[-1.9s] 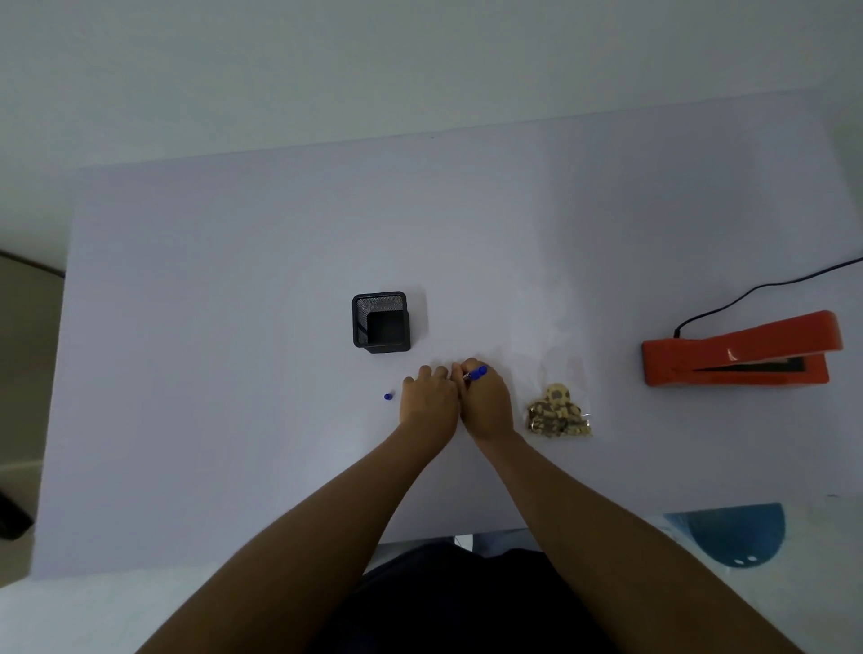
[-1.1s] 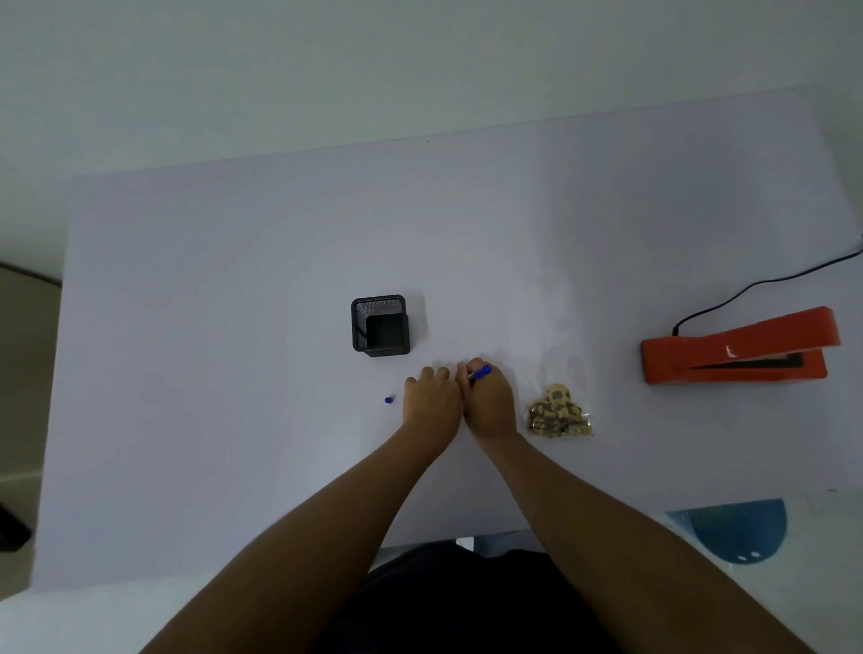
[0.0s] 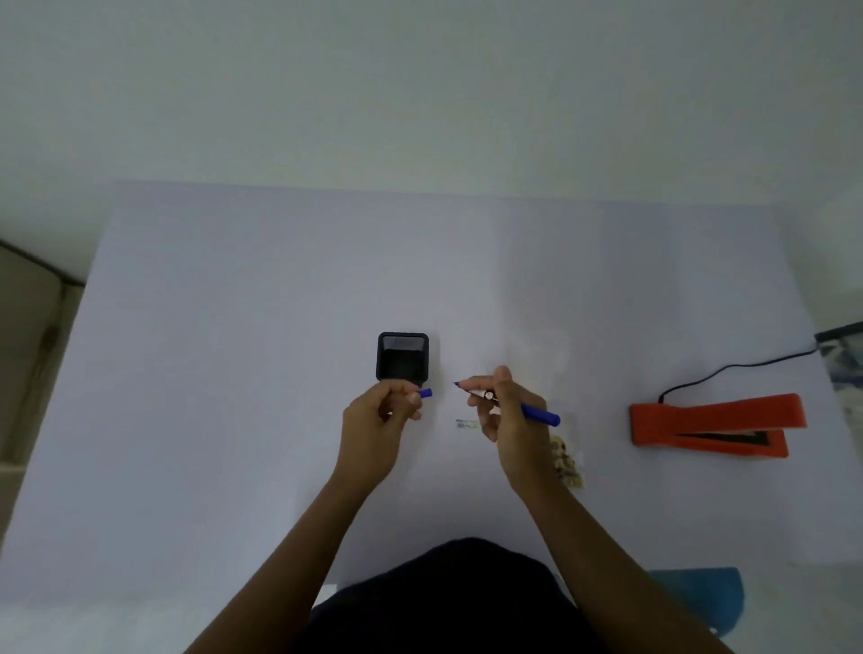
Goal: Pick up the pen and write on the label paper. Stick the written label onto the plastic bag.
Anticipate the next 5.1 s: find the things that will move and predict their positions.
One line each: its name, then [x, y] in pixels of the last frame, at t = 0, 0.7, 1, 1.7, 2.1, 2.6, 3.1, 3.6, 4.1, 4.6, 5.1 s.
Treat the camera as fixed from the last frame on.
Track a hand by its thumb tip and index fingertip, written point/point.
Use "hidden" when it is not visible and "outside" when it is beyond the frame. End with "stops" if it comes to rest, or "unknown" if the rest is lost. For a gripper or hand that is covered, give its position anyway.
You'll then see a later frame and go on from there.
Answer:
blue marker pen: [510, 405] [518, 366] [517, 358] [392, 323] [398, 361] [397, 307] [390, 295] stops
small blue pen cap: [425, 392] [435, 356] [445, 355] [347, 316] [372, 348] [375, 312] [379, 279] stops
black mesh pen holder: [403, 357] [403, 357] [403, 357] [403, 357] [403, 357] [404, 307] stops
small white label sticker: [467, 423] [467, 423] [467, 423] [467, 423] [467, 423] [467, 423] [467, 423] [474, 425] [480, 426] [477, 425] [538, 429]
left hand: [410, 396]/[416, 394] [415, 357]/[424, 348] [426, 346]/[441, 356] [335, 301]/[333, 329] [368, 331]/[353, 347] [381, 273]/[391, 291] [455, 378]/[453, 379] [483, 426]/[471, 425] [470, 421]/[471, 417] [466, 413]/[462, 400] [532, 425]/[526, 406]
right hand: [498, 369]/[466, 384] [522, 312]/[462, 347] [503, 312]/[478, 349] [439, 320]/[434, 331] [423, 371]/[428, 369] [423, 314]/[420, 314] [491, 398]/[484, 386] [513, 461]/[506, 443] [500, 453]/[495, 432] [489, 453]/[484, 425] [536, 430]/[529, 423]

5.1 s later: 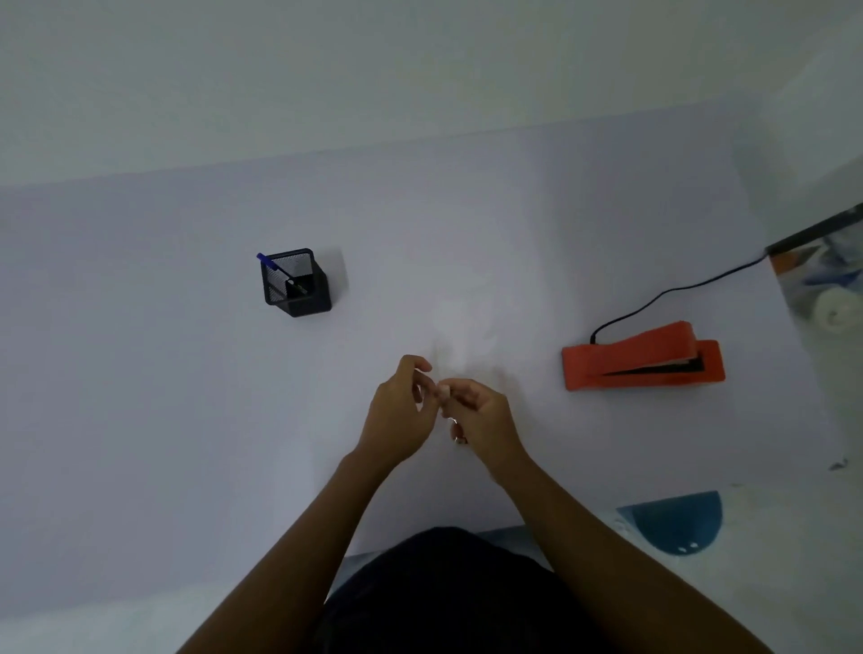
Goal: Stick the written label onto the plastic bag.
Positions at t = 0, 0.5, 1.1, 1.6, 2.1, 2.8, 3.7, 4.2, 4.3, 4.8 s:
small white label sticker: [442, 392] [453, 384] [466, 370] [469, 351] [466, 347] [467, 358] [466, 358] [466, 367] stops
white label backing strip: hidden [440, 370] [393, 363] [395, 372] stops
left hand: [437, 389]/[429, 370] [451, 391]/[448, 381] [414, 383]/[396, 369] [461, 350]/[463, 352] [467, 340]/[463, 339] [461, 352]/[462, 354] [462, 353]/[455, 363] [467, 355]/[445, 360] [468, 353]/[440, 355] [467, 354]/[439, 355]
right hand: [443, 393]/[440, 387] [466, 380]/[461, 379] [478, 367]/[472, 364] [477, 350]/[474, 349] [470, 349]/[477, 359] [472, 352]/[473, 359] [469, 354]/[476, 359] [471, 355]/[488, 354] [473, 356]/[490, 354] [475, 352]/[491, 343]

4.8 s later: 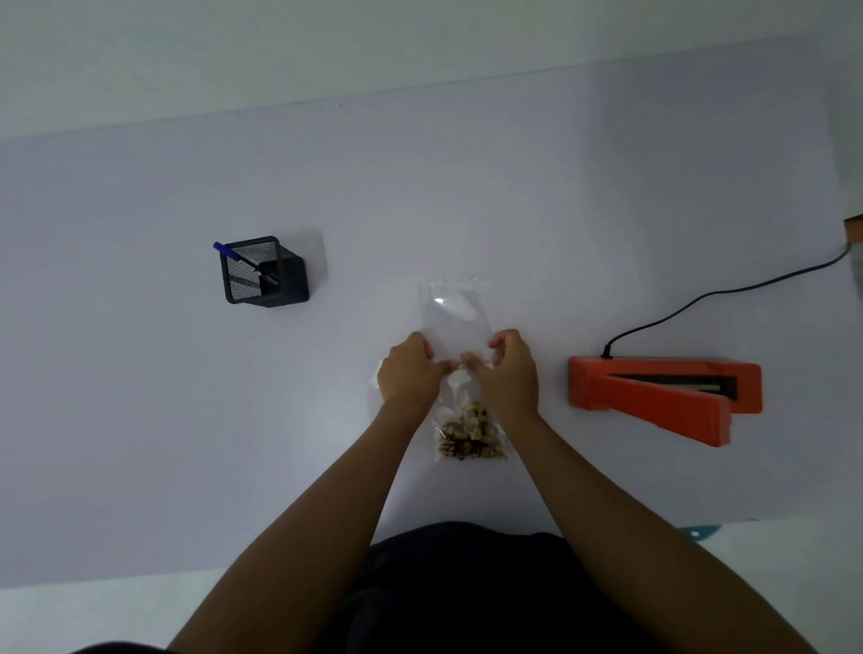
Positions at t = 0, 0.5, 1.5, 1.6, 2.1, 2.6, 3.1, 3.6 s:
small white label sticker: [458, 369] [461, 364] [464, 330] [458, 302] [450, 245] stops
clear plastic bag of small beige pieces: [469, 421] [467, 420] [464, 390] [461, 360] [457, 300] stops
orange heat sealer: [663, 392] [663, 392] [663, 392] [663, 392] [663, 392] [663, 392] [667, 352] [653, 210]
left hand: [458, 360]/[426, 360] [460, 355]/[430, 359] [453, 404]/[427, 389] [453, 380]/[428, 364] [447, 326]/[435, 325] [595, 383]/[580, 393] [642, 347]/[610, 340] [634, 193]/[589, 219]
right hand: [468, 358]/[487, 349] [460, 356]/[486, 353] [502, 412]/[502, 400] [497, 383]/[496, 371] [497, 338]/[499, 322] [662, 446]/[664, 433] [720, 411]/[747, 373] [725, 271]/[737, 226]

